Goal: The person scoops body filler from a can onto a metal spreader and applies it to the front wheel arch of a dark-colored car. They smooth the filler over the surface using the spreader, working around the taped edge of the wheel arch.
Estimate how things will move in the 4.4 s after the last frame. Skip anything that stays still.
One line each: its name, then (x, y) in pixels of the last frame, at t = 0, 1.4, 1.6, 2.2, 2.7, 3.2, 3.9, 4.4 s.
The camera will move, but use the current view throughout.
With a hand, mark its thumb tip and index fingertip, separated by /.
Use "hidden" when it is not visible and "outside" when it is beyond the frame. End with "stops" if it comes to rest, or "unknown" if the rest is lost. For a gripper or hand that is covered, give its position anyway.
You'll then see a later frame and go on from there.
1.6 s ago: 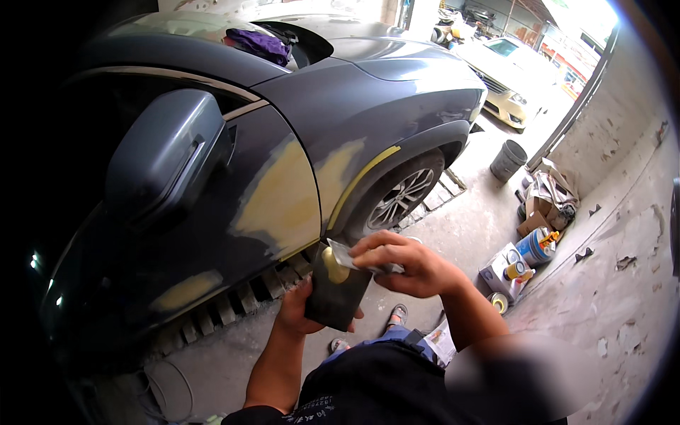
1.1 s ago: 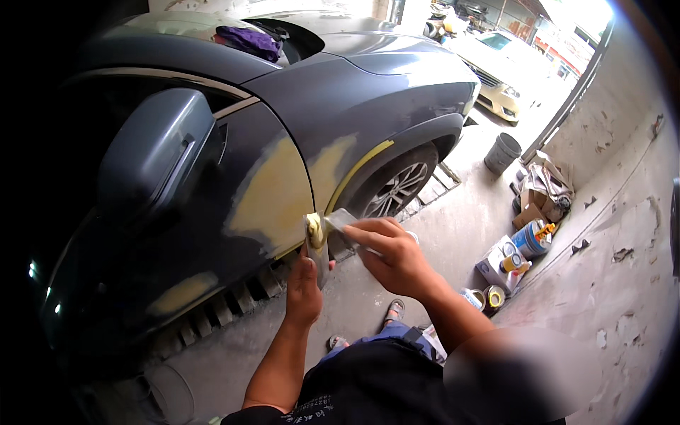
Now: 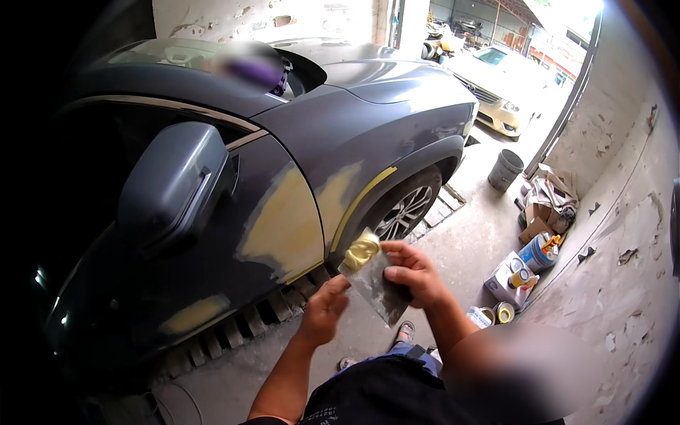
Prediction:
dark rectangular metal putty plate: (344, 276) (322, 306) (329, 305) (327, 290) (322, 284) (325, 250) (309, 279) (303, 294)
thin shiny metal spreader: (375, 279) (337, 270) (349, 264) (361, 270) (371, 247) (374, 255) (362, 217) (356, 196)
left hand: (338, 296)/(342, 273) (292, 287)/(334, 278) (293, 290)/(335, 281) (319, 288)/(336, 273) (293, 281)/(330, 268) (316, 266)/(323, 247) (311, 289)/(308, 272) (302, 299)/(301, 287)
right hand: (388, 275)/(377, 251) (371, 290)/(339, 281) (381, 277)/(357, 267) (377, 269)/(367, 241) (375, 276)/(368, 252) (379, 276)/(374, 259) (362, 232)/(363, 215) (352, 211)/(357, 193)

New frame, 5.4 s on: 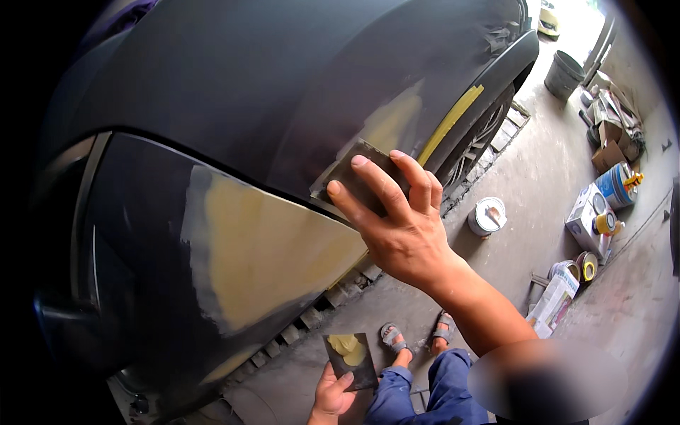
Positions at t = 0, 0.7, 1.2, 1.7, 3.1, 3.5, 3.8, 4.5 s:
dark rectangular metal putty plate: (352, 360) (303, 306) (244, 316) (243, 316) (355, 288) (308, 305) (305, 305) (306, 300)
thin shiny metal spreader: (354, 181) (361, 180) (352, 182) (369, 196) (388, 301) (374, 183) (332, 174) (377, 207)
left hand: (351, 375)/(347, 350) (307, 326)/(285, 298) (259, 324)/(229, 312) (257, 326)/(229, 316) (356, 308)/(344, 281) (316, 325)/(297, 304) (312, 323)/(294, 303) (312, 319)/(295, 297)
right hand: (371, 219)/(341, 193) (382, 211)/(351, 194) (370, 207)/(340, 189) (379, 217)/(359, 205) (405, 312)/(391, 298) (386, 206)/(366, 196) (357, 192)/(324, 183) (389, 223)/(369, 215)

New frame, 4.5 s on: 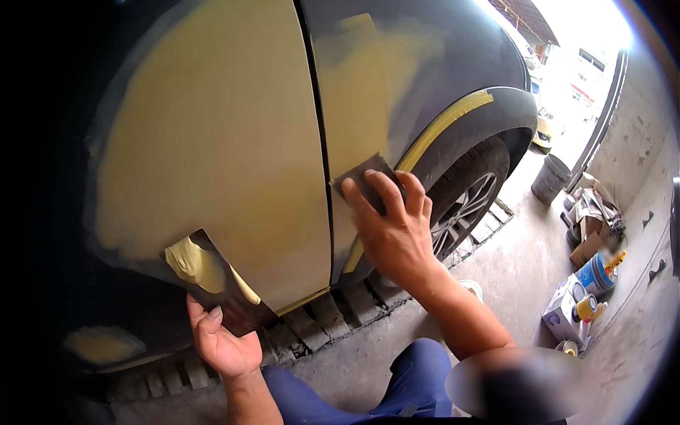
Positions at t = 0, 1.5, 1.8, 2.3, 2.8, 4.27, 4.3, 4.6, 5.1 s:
dark rectangular metal putty plate: (218, 283) (249, 288) (251, 291) (253, 293) (254, 292) (257, 291) (258, 291) (252, 286) (241, 276)
thin shiny metal spreader: (364, 182) (368, 62) (370, 57) (369, 123) (363, 111) (366, 141) (367, 148) (372, 199) (399, 103)
left hand: (213, 315)/(204, 271) (247, 326)/(239, 278) (248, 327)/(240, 281) (250, 328)/(242, 285) (252, 325)/(244, 283) (249, 323)/(245, 278) (250, 323)/(246, 278) unknown
right hand: (371, 217)/(351, 185) (387, 117)/(360, 87) (389, 114)/(363, 83) (385, 176)/(359, 143) (381, 160)/(359, 131) (377, 182)/(353, 149) (378, 190)/(352, 158) (377, 239)/(358, 210) (406, 152)/(406, 99)

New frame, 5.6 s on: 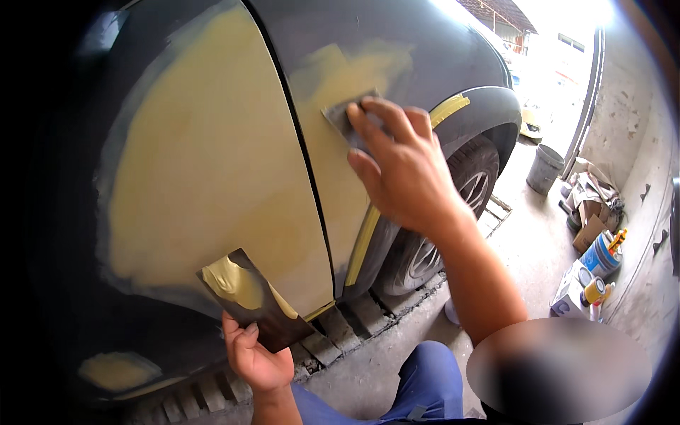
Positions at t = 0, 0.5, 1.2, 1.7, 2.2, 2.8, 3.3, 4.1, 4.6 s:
dark rectangular metal putty plate: (253, 299) (255, 301) (267, 301) (262, 307) (282, 301) (271, 310) (288, 308) (355, 307) (354, 302)
thin shiny metal spreader: (352, 117) (349, 218) (382, 170) (346, 226) (352, 299) (349, 154) (347, 277) (382, 324) (392, 307)
left hand: (251, 332)/(241, 289) (252, 332)/(241, 288) (266, 335)/(257, 289) (260, 337)/(251, 294) (280, 332)/(274, 288) (270, 340)/(262, 297) (286, 338)/(281, 297) (349, 336)/(346, 298) (358, 331)/(363, 302)
right hand: (360, 157)/(358, 111) (344, 249)/(355, 212) (379, 218)/(384, 175) (342, 255)/(347, 219) (367, 329)/(352, 303) (352, 191)/(351, 148) (359, 317)/(346, 283) (394, 324)/(392, 305) (406, 305)/(398, 282)

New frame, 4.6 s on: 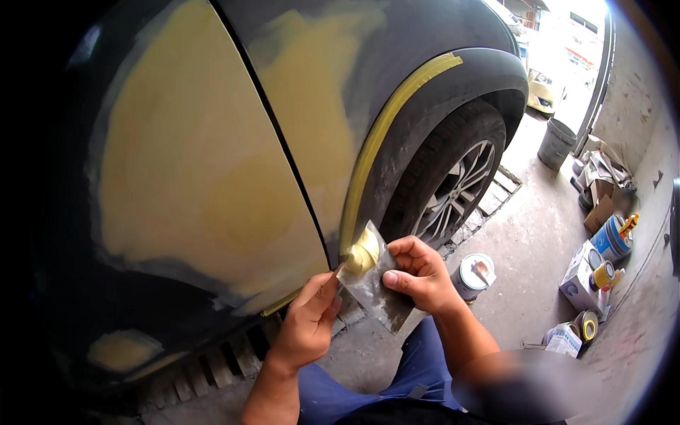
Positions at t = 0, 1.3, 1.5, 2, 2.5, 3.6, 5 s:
dark rectangular metal putty plate: (337, 272) (192, 249) (142, 251) (146, 251) (147, 254) (165, 240) (154, 247)
thin shiny metal spreader: (375, 277) (398, 89) (359, 26) (337, 36) (345, 73) (351, 39) (349, 4)
left hand: (341, 303)/(346, 271) (186, 279)/(173, 249) (139, 278)/(129, 251) (141, 277)/(134, 252) (139, 281)/(133, 256) (159, 273)/(149, 241) (146, 273)/(141, 247)
right hand: (390, 277)/(383, 252) (406, 136)/(404, 91) (374, 65)/(368, 24) (353, 61)/(341, 23) (361, 112)/(345, 69) (368, 79)/(357, 34) (365, 34)/(357, 0)

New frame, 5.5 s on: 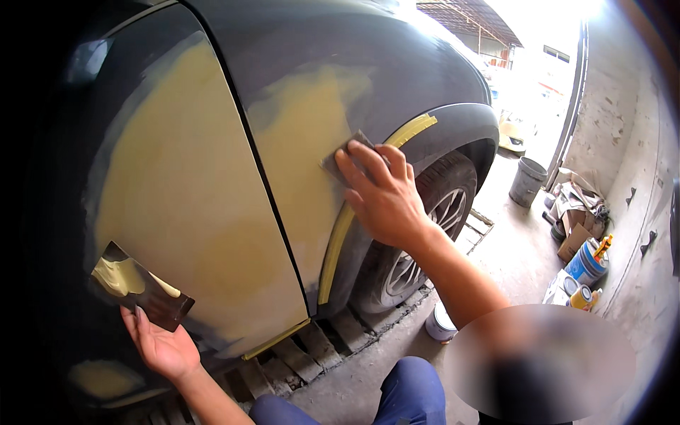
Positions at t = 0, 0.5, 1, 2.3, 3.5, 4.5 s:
thin shiny metal spreader: (350, 157) (353, 72) (345, 219) (351, 69) (315, 96) (363, 83)
left hand: (133, 311)/(129, 285) (133, 308)/(127, 281) (147, 315)/(142, 288) (126, 313)/(119, 287) (128, 319)/(119, 289) (130, 318)/(121, 289)
right hand: (355, 194)/(343, 156) (367, 111)/(365, 73) (356, 258)/(349, 217) (368, 96)/(364, 68) (332, 125)/(328, 88) (371, 113)/(374, 81)

